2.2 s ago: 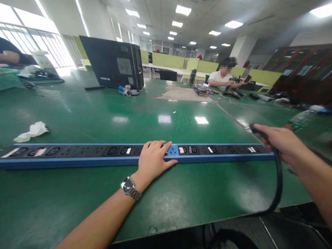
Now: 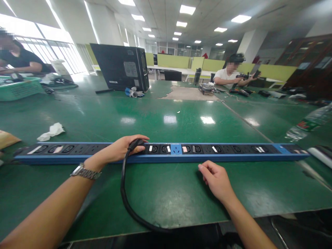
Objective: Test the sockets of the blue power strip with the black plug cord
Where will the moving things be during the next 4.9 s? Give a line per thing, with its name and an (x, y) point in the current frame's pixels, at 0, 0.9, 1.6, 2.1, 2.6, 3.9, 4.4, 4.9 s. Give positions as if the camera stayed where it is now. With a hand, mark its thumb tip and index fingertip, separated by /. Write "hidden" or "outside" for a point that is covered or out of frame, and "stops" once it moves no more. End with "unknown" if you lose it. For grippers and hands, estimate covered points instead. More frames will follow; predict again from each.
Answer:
black power plug with cord: (135, 145) (139, 149) (166, 144) (173, 144) (178, 151) (214, 146) (208, 149) (208, 148)
left hand: (152, 146)/(156, 139) (150, 156)/(152, 138) (174, 145)/(175, 134) (181, 145)/(183, 137) (181, 154)/(189, 142) (181, 157)/(178, 142) stops
right hand: (205, 163)/(208, 173) (206, 163)/(209, 174) (205, 163)/(209, 174) (204, 164)/(208, 174) (201, 161)/(204, 170) (222, 141)/(221, 151) (218, 143)/(217, 154) (221, 143)/(217, 152)

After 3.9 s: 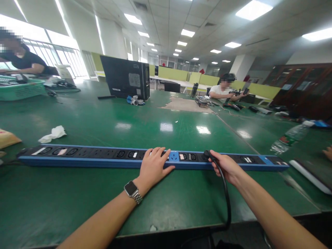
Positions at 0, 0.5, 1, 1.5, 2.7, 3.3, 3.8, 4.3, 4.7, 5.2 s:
black power plug with cord: (208, 154) (203, 157) (203, 156) (238, 152) (242, 157) (242, 151) (139, 148) (140, 155) (141, 156) (172, 151)
left hand: (179, 164)/(176, 149) (179, 163)/(176, 149) (179, 163)/(177, 149) (179, 163)/(176, 149) (178, 163)/(177, 149) (178, 164)/(176, 150) (153, 148)/(147, 134) (151, 157)/(151, 147) (146, 156)/(150, 148) (177, 153)/(181, 147)
right hand: (215, 150)/(215, 158) (212, 152)/(211, 162) (214, 152)/(210, 159) (248, 150)/(249, 157) (249, 153)/(253, 162) (252, 147)/(253, 155) (191, 157)/(191, 166) (197, 168)/(200, 179) stops

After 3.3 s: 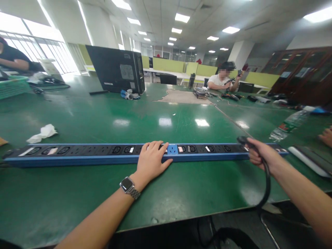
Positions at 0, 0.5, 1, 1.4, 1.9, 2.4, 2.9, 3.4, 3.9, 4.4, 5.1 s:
black power plug with cord: (243, 140) (134, 142) (136, 150) (138, 150) (170, 144) (172, 144) (174, 148) (193, 132) (202, 147) (237, 137) (238, 146)
left hand: (177, 156)/(174, 142) (149, 142)/(142, 127) (148, 151)/(148, 141) (143, 150)/(146, 142) (175, 145)/(179, 140) (174, 146)/(179, 139) (178, 152)/(183, 142) (180, 154)/(177, 138) stops
right hand: (253, 136)/(253, 143) (189, 148)/(189, 157) (197, 159)/(200, 170) (197, 159)/(200, 170) (196, 158)/(200, 169) (196, 158)/(200, 169) (195, 157)/(198, 167) (201, 130)/(200, 141) (209, 142)/(211, 153) (246, 135)/(249, 145) (246, 144)/(252, 154)

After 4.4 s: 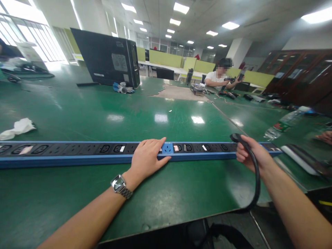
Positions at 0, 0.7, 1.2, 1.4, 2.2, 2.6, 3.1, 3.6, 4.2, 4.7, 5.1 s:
black power plug with cord: (236, 138) (236, 146) (168, 156) (125, 142) (126, 137) (167, 144) (168, 148) (191, 127) (199, 147) (232, 138) (235, 146)
left hand: (176, 154)/(172, 137) (176, 154)/(173, 138) (174, 156)/(183, 143) (141, 143)/(137, 125) (140, 141)/(138, 129) (172, 146)/(176, 139) (174, 153)/(177, 140) (177, 155)/(173, 136) stops
right hand: (245, 135)/(248, 146) (243, 144)/(249, 155) (173, 161)/(187, 175) (186, 157)/(193, 171) (188, 166)/(195, 178) (189, 164)/(197, 177) (189, 160)/(192, 171) (200, 124)/(197, 138) (207, 142)/(209, 154) (241, 137)/(239, 146) (244, 143)/(247, 152)

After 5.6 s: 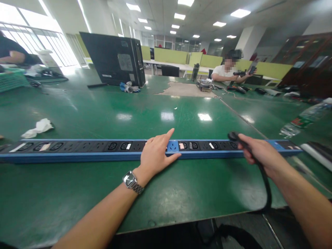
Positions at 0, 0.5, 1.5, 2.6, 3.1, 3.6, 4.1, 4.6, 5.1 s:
black power plug with cord: (234, 138) (128, 138) (170, 143) (208, 144) (206, 144) (228, 133) (246, 143) (244, 144) (146, 146)
left hand: (184, 152)/(179, 129) (140, 141)/(138, 128) (176, 144)/(179, 137) (178, 151)/(180, 131) (178, 152)/(181, 132) (178, 152)/(181, 132) (178, 151)/(181, 133) (177, 151)/(181, 133) (163, 148)/(165, 138)
right hand: (241, 134)/(242, 146) (195, 147)/(196, 158) (200, 160)/(204, 171) (216, 141)/(221, 155) (214, 140)/(220, 153) (237, 133)/(235, 144) (257, 142)/(265, 152) (255, 143)/(261, 153) (191, 151)/(189, 160)

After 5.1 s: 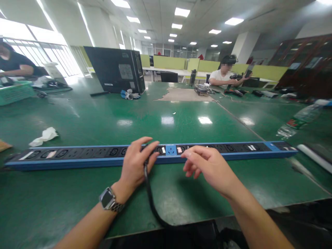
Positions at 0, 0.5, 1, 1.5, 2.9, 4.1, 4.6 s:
black power plug with cord: (146, 149) (130, 149) (154, 147) (170, 147) (201, 147) (209, 144) (125, 151)
left hand: (161, 151)/(164, 142) (145, 151)/(145, 143) (165, 147)/(164, 137) (178, 148)/(178, 140) (176, 156)/(176, 141) (187, 158)/(190, 138) (139, 150)/(137, 142)
right hand: (187, 153)/(185, 162) (200, 166)/(206, 178) (200, 166)/(205, 177) (200, 166)/(206, 178) (210, 143)/(210, 153) (216, 143)/(219, 154) (201, 161)/(205, 172)

